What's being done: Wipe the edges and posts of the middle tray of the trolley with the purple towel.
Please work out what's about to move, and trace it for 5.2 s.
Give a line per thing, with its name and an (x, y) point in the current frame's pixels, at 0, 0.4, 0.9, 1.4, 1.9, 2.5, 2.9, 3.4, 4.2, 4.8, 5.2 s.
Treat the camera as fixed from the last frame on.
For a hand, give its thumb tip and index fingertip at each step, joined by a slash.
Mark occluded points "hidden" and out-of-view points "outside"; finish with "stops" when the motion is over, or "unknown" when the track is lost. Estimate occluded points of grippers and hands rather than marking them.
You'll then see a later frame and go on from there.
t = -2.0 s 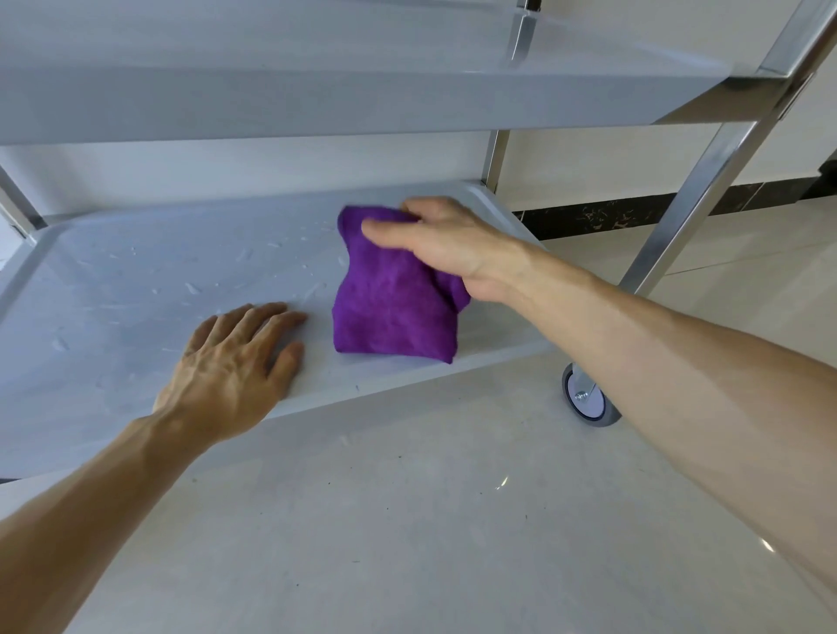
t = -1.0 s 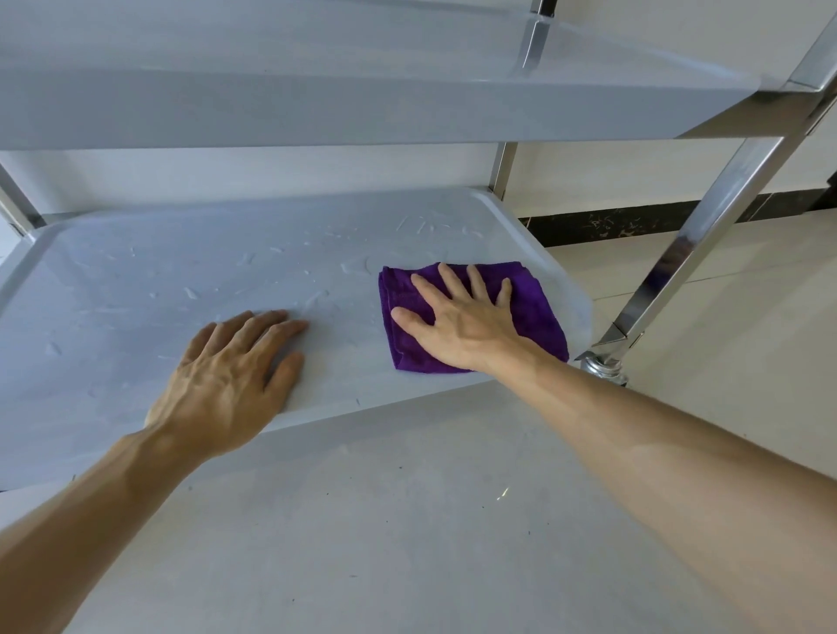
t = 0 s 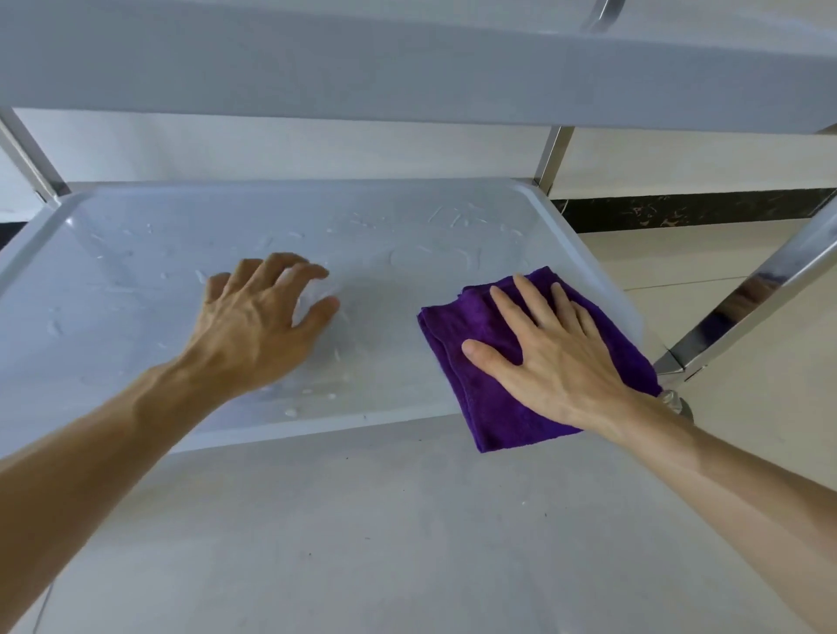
purple towel: (530, 359) (548, 307) (459, 298) (507, 227) (462, 258) (470, 250) (430, 338) (422, 348) (340, 359) (282, 326) (212, 339)
left hand: (337, 294)/(327, 273) (363, 326)/(359, 281) (354, 326)/(351, 275) (359, 323)/(355, 271) (363, 329)/(362, 276) (381, 311)/(372, 268) (340, 298)/(344, 244) (368, 333)/(387, 312) (305, 324)/(325, 298) (385, 337)/(368, 271) (331, 339)/(329, 283)
right hand: (470, 343)/(495, 285) (502, 275)/(515, 248) (410, 285)/(415, 249) (463, 196)/(481, 192) (428, 246)/(424, 220) (419, 237)/(427, 211) (361, 317)/(370, 280) (469, 314)/(455, 308) (452, 298)/(426, 294) (468, 320)/(460, 293) (454, 320)/(451, 284)

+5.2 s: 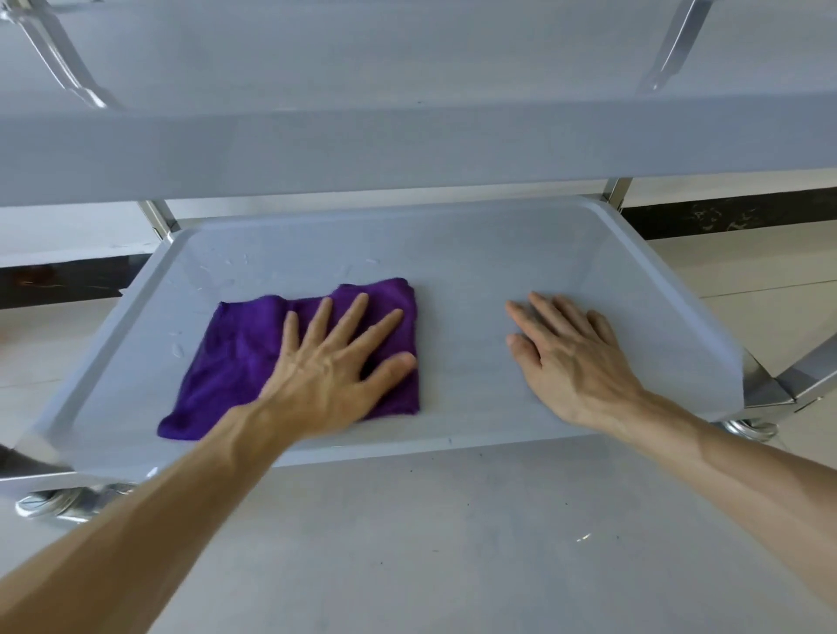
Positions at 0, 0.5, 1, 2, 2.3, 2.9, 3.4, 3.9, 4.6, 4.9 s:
purple towel: (298, 358) (354, 401) (323, 398) (190, 418) (176, 417) (225, 391) (227, 401) (249, 310) (292, 279) (316, 290)
left hand: (405, 357)/(397, 303) (435, 452)/(452, 386) (423, 440)/(413, 370) (308, 468)/(296, 379) (267, 478)/(273, 387) (317, 368)/(315, 323) (331, 394)/(319, 331) (296, 298)/(271, 265) (375, 266)/(350, 237) (381, 287)/(369, 252)
right hand: (517, 336)/(512, 300) (522, 334)/(514, 300) (514, 328)/(509, 296) (355, 355)/(362, 317) (372, 364)/(371, 321) (399, 398)/(394, 346) stops

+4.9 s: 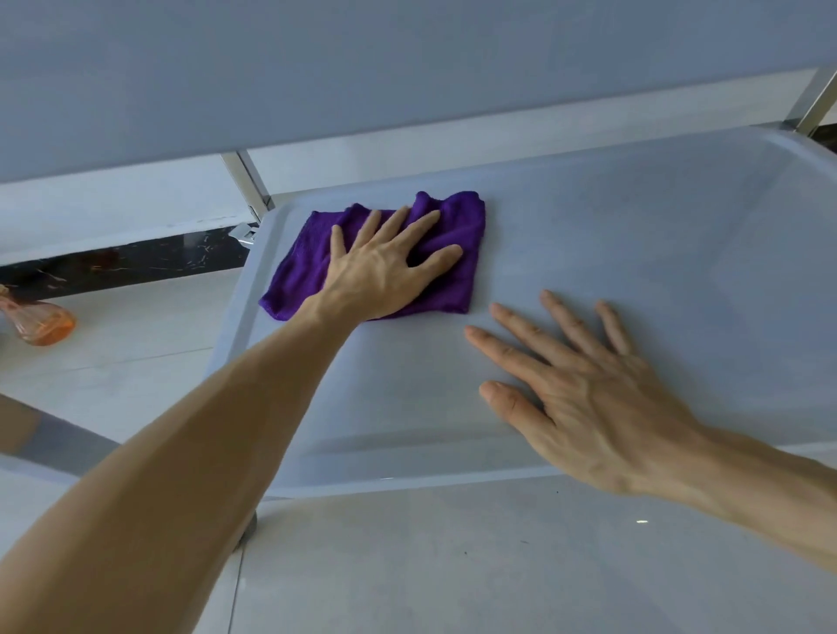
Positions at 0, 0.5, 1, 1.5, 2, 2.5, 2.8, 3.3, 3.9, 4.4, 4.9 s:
purple towel: (379, 258) (319, 242) (460, 235) (459, 231) (606, 177) (564, 200) (536, 310) (534, 333) (439, 263) (446, 384) (606, 395)
left hand: (454, 250)/(435, 212) (396, 204)/(364, 186) (474, 200)/(461, 183) (383, 256)/(376, 219) (403, 264)/(393, 230) (397, 264)/(389, 231) (396, 264)/(389, 231) (342, 353)/(338, 321) (302, 350)/(313, 328) (286, 330)/(295, 313) (340, 345)/(345, 331)
right hand: (497, 385)/(475, 314) (486, 388)/(469, 325) (489, 387)/(468, 320) (414, 252)/(404, 226) (575, 186)/(600, 151) (497, 218)/(504, 188) (481, 361)/(460, 288) (483, 360)/(468, 295) (350, 281)/(365, 237) (408, 470)/(354, 386) (633, 495)/(559, 434)

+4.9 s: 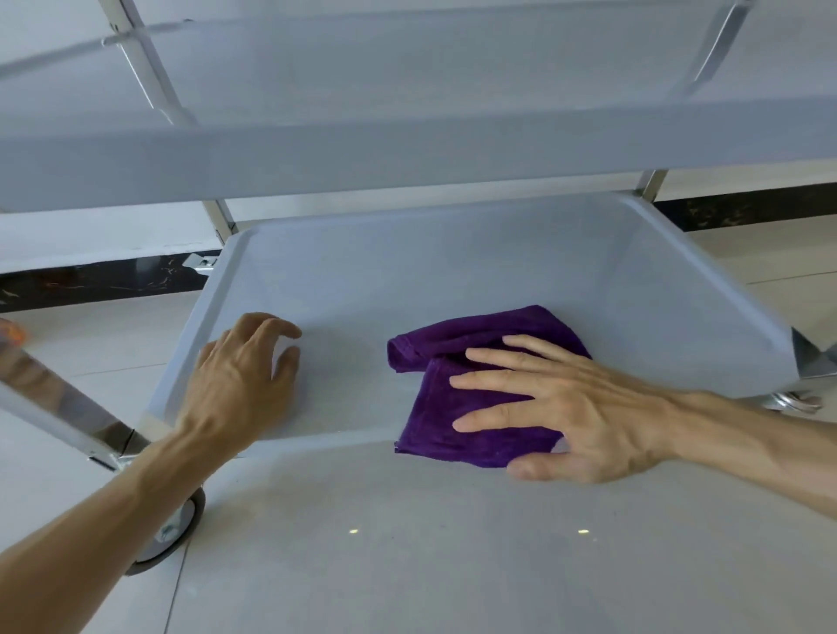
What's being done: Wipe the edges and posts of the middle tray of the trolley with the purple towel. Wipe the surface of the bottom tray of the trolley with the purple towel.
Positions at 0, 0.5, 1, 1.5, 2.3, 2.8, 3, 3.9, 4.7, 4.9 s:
purple towel: (484, 386) (501, 390) (515, 381) (484, 306) (465, 337) (444, 352) (448, 337) outside hidden hidden
three-tier steel trolley: (451, 131) (451, 131) (451, 131) (451, 131) (451, 131) (451, 131) (451, 131) (451, 131) (580, 68) (587, 73)
left hand: (291, 351)/(296, 341) (463, 375)/(424, 388) (452, 364)/(436, 375) (422, 246)/(408, 244) (391, 332)/(360, 331) (435, 384)/(426, 356) (411, 340)/(424, 321) outside unknown
right hand: (501, 458)/(450, 414) (558, 356)/(587, 371) (565, 308)/(566, 285) (572, 228)/(561, 228) (533, 293)/(522, 287) (464, 373)/(451, 351) (466, 328)/(462, 330) outside unknown

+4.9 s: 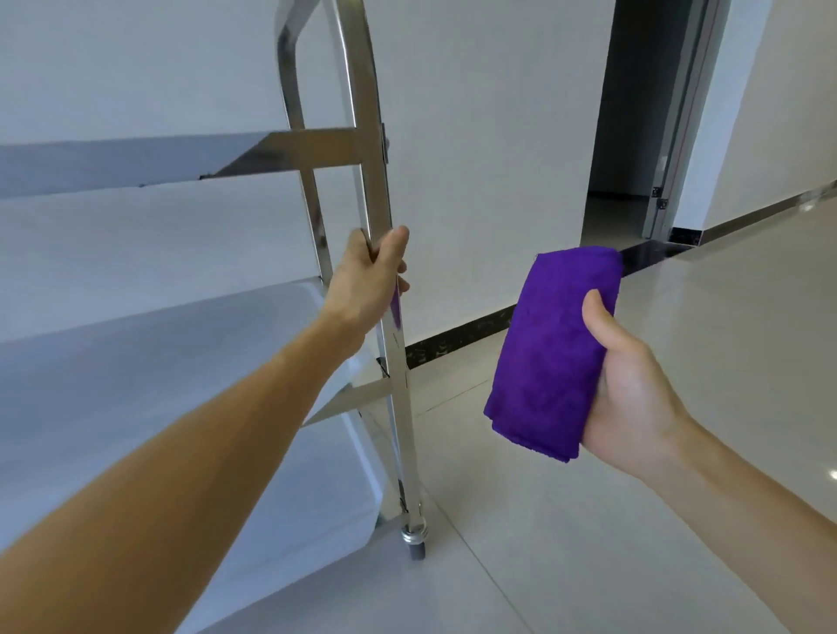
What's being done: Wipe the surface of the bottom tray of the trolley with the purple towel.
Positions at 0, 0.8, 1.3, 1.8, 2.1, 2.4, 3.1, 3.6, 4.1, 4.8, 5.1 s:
purple towel: (552, 353) (299, 11) hidden hidden hidden hidden hidden outside hidden hidden hidden
three-tier steel trolley: (183, 359) outside hidden hidden hidden hidden hidden hidden hidden hidden hidden
left hand: (399, 224)/(390, 250) (8, 625)/(47, 602) unknown
right hand: (582, 292)/(530, 307) outside unknown

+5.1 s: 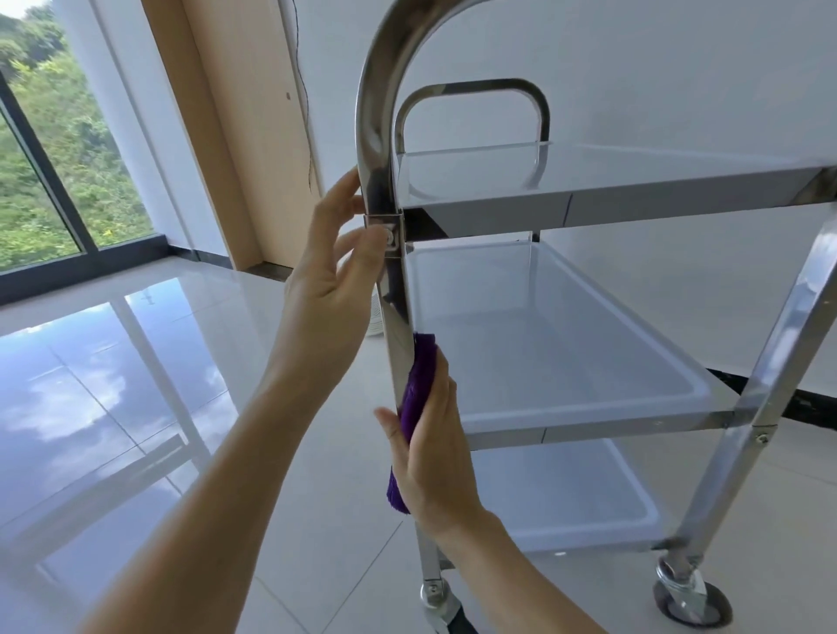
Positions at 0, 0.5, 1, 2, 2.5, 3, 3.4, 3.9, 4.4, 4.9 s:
purple towel: (413, 412) (432, 436) (431, 420) (429, 422) (622, 409) (672, 449) (834, 325) (776, 230) (718, 365) (705, 400)
three-tier steel trolley: (536, 327) (538, 329) (537, 325) (535, 334) (514, 328) (522, 325) (522, 325) (524, 318) (525, 325) (523, 331)
left hand: (374, 225)/(369, 163) (382, 254)/(362, 189) (408, 303)/(356, 201) (409, 307)/(351, 210) (387, 307)/(330, 204) (387, 294)/(332, 238) (636, 268)/(651, 196) (631, 237)/(650, 152) (608, 249)/(639, 162) (600, 253)/(632, 169)
right hand: (378, 401)/(430, 341) (407, 435)/(423, 367) (444, 457)/(409, 400) (427, 444)/(407, 388) (624, 441)/(604, 371) (641, 429)/(652, 366) (806, 292)/outside (749, 179)/outside (698, 309)/(762, 273) (682, 351)/(734, 316)

